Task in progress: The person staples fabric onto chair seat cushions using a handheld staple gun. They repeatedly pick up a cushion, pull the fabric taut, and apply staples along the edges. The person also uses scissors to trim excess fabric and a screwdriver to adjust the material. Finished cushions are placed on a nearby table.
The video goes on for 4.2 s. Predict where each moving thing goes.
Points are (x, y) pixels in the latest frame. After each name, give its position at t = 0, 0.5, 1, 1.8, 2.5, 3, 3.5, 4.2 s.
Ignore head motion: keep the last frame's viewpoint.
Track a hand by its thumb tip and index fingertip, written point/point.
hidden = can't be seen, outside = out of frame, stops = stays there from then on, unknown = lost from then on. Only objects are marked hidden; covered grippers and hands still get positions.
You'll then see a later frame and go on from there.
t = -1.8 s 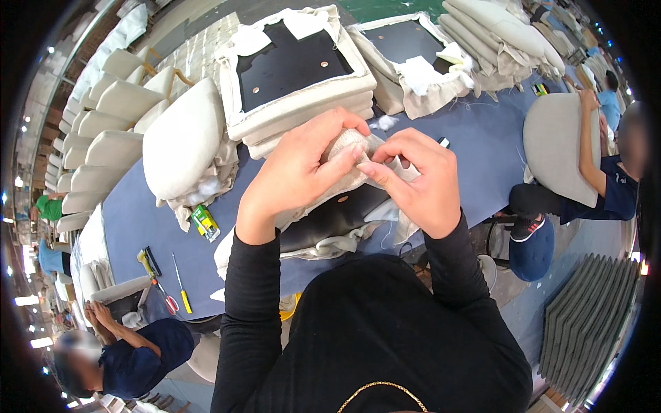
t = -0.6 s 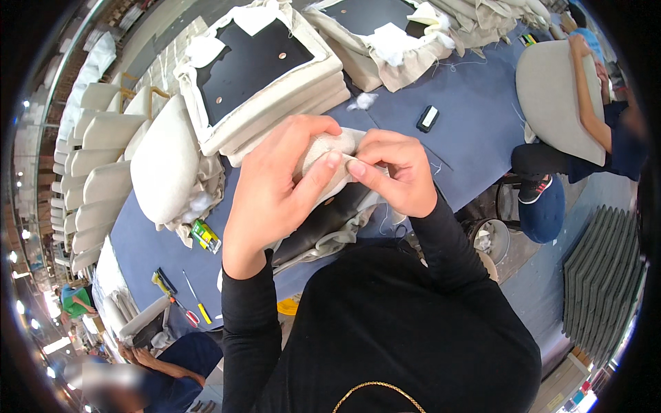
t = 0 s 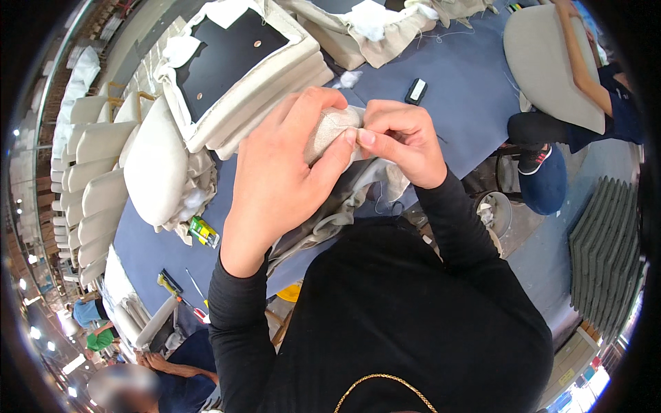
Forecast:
beige fabric seat cushion with black base: (315, 188) (323, 184) (326, 186) (322, 209) (309, 215) (321, 194) (319, 189) (289, 236)
yellow pneumatic staple gun: hidden hidden hidden (421, 157) (472, 153) (445, 145) (431, 140) (447, 169)
left hand: (343, 135)/(336, 107) (362, 137)/(352, 112) (374, 140)/(361, 105) (385, 132)/(367, 101) (389, 120)/(366, 73) (394, 116)/(376, 66) (380, 114)/(367, 63) (349, 185)/(294, 108)
right hand: (361, 138)/(362, 149) (364, 153)/(375, 138) (382, 137)/(378, 136) (398, 171)/(406, 154) (454, 167)/(453, 145) (431, 169)/(438, 148) (422, 170)/(435, 145) (430, 185)/(430, 167)

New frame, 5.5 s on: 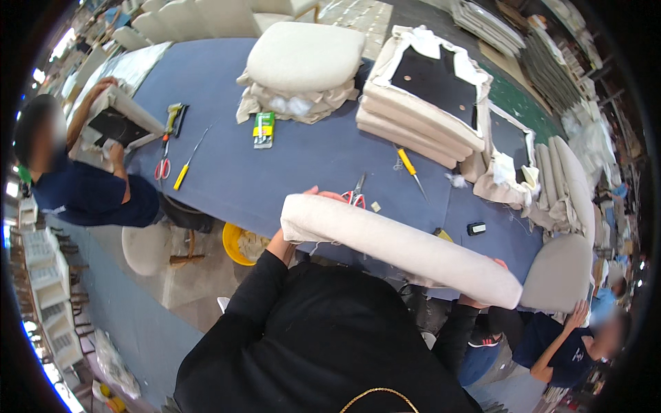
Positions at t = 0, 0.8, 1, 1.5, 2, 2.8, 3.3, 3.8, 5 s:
beige fabric seat cushion with black base: (401, 248) (461, 225) (471, 238) (431, 257) (442, 239) (448, 224) (457, 232) (458, 233) (461, 242)
red and white handled scissors: (356, 194) (356, 194) (356, 194) (355, 199) (349, 185) (423, 277) (436, 278) (435, 277) (423, 286)
left hand: (318, 186)/(342, 197) (460, 197)/(454, 185) (466, 223)/(465, 206) (350, 212)/(343, 209) (356, 205)/(350, 201) (424, 297)/(421, 288) (432, 296)/(420, 291) (433, 295)/(424, 286) (432, 302)/(424, 295)
right hand: (507, 281)/(498, 258) (476, 240)/(490, 229) (482, 243)/(501, 246) (492, 277)/(513, 250) (501, 257)/(510, 216) (496, 229)/(494, 193) (496, 251)/(488, 233) (490, 260)/(485, 245) (483, 276)/(483, 249)

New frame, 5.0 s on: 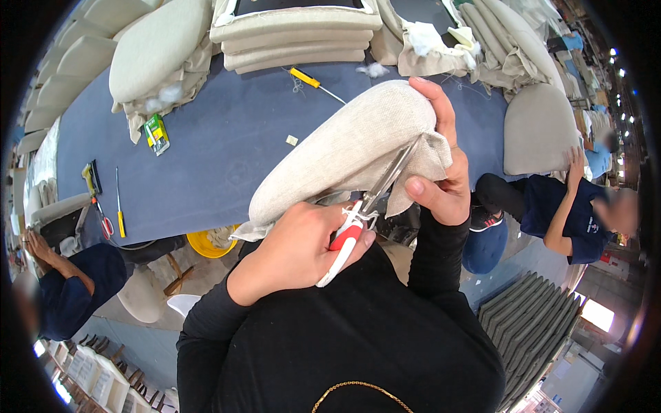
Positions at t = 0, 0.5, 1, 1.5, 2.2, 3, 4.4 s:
beige fabric seat cushion with black base: (349, 155) (345, 154) (359, 157) (346, 175) (277, 189) (248, 148) (260, 144)
red and white handled scissors: (359, 213) (358, 218) (248, 250) (267, 109) stops
beige fabric scrap: (421, 170) (414, 172) (436, 199) (458, 141) (200, 233) hidden hidden
left hand: (363, 240)/(351, 234) (366, 250)/(357, 246) (283, 273)/(282, 262) (290, 133)/(292, 122) (199, 240)/(204, 239) (253, 112)/(229, 74) (266, 133)/(255, 138)
right hand: (408, 190)/(393, 148) (399, 193)/(386, 157) (433, 217)/(416, 191) (444, 146)/(413, 136) (320, 172)/(336, 85) (279, 92)/(272, 58) (261, 105)/(256, 56)

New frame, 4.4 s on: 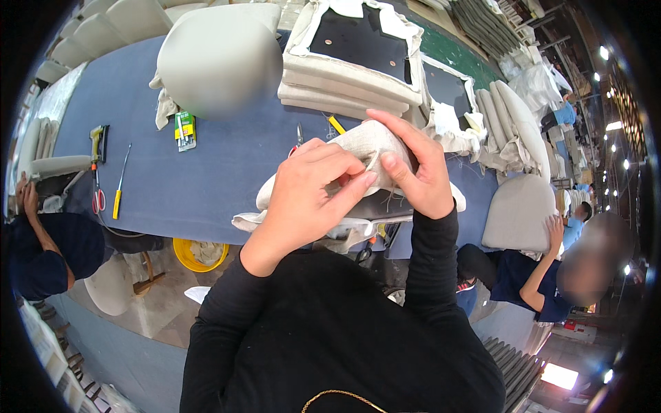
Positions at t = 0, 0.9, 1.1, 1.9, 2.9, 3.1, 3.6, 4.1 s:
beige fabric seat cushion with black base: (359, 186) (364, 183) (363, 183) (374, 199) (318, 181) (362, 195) (365, 202) (366, 199)
yellow pneumatic staple gun: (382, 233) (382, 233) (382, 233) (382, 233) (392, 205) (395, 216) stops
left hand: (366, 179)/(355, 179) (356, 181)/(347, 186) (347, 174)/(338, 181) (362, 187)/(356, 146) (246, 184)/(234, 135) (309, 215)/(327, 161) (391, 206)/(378, 189) (400, 197)/(390, 189)
right hand: (378, 159)/(374, 116) (364, 167)/(369, 125) (357, 164)/(365, 124) (380, 188)/(381, 148) (381, 204)/(392, 192) (421, 194)/(427, 179) (407, 192)/(399, 176) (417, 188)/(404, 172)

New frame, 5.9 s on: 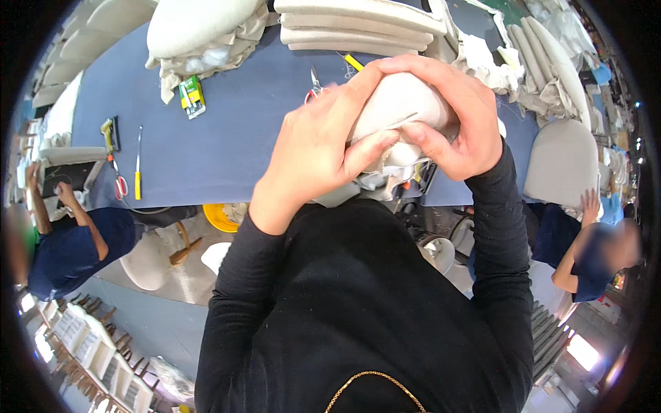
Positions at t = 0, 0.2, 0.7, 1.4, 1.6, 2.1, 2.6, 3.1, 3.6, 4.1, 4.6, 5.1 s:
beige fabric seat cushion with black base: (398, 134) (359, 121) (329, 115) (361, 115) (373, 110) (378, 99) (361, 108) (454, 142) (458, 197) (434, 208) (390, 167) (344, 133)
yellow pneumatic staple gun: (423, 161) (423, 161) (425, 151) (441, 183) (417, 190) (396, 185) (445, 181) (450, 176) hidden hidden hidden (433, 170)
left hand: (386, 125)/(371, 66) (282, 97)/(261, 56) (252, 106)/(227, 75) (360, 108)/(347, 25) (359, 117)/(362, 37) (348, 114)/(344, 39) (312, 152)/(299, 75) (435, 200)/(422, 116) (478, 275)/(522, 219) (398, 207)/(435, 162) (299, 138)/(290, 119) (280, 146)/(263, 119)
right hand: (403, 119)/(396, 56) (439, 107)/(450, 80) (407, 162)/(421, 147) (447, 189)/(417, 169) (415, 198)/(389, 175) (380, 189)/(356, 185) (431, 194)/(447, 184) (428, 171)/(447, 165) (522, 177)/(498, 152) (505, 174)/(522, 163) (480, 152)/(480, 131) (422, 193)/(406, 187)

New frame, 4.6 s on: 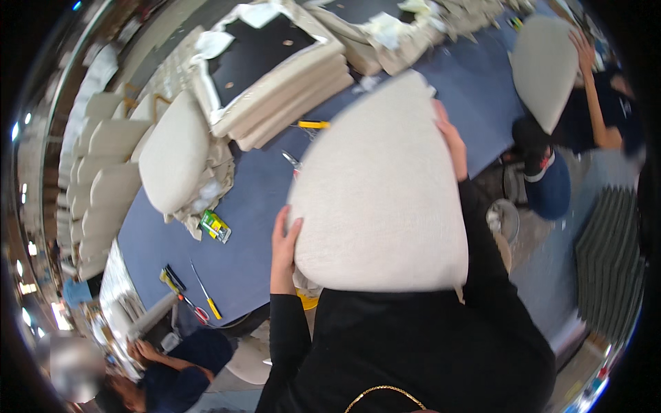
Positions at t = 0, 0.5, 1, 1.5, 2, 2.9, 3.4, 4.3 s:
beige fabric seat cushion with black base: (380, 196) (340, 185) (343, 180) (336, 178) (339, 181) (340, 182) (338, 184) (352, 173)
left hand: (301, 221)/(289, 208) (298, 231)/(272, 220) (280, 188)/(265, 184) (281, 191)/(266, 184) (283, 188)/(266, 182) (281, 188)/(264, 181) (282, 190)/(263, 182) (289, 181)/(303, 180)
right hand: (440, 123)/(429, 102) (436, 185)/(421, 189) (417, 182)/(404, 194) (398, 131)/(380, 142) (431, 180)/(414, 190) (412, 178)/(394, 191) (416, 178)/(395, 192) (403, 215)/(406, 204)

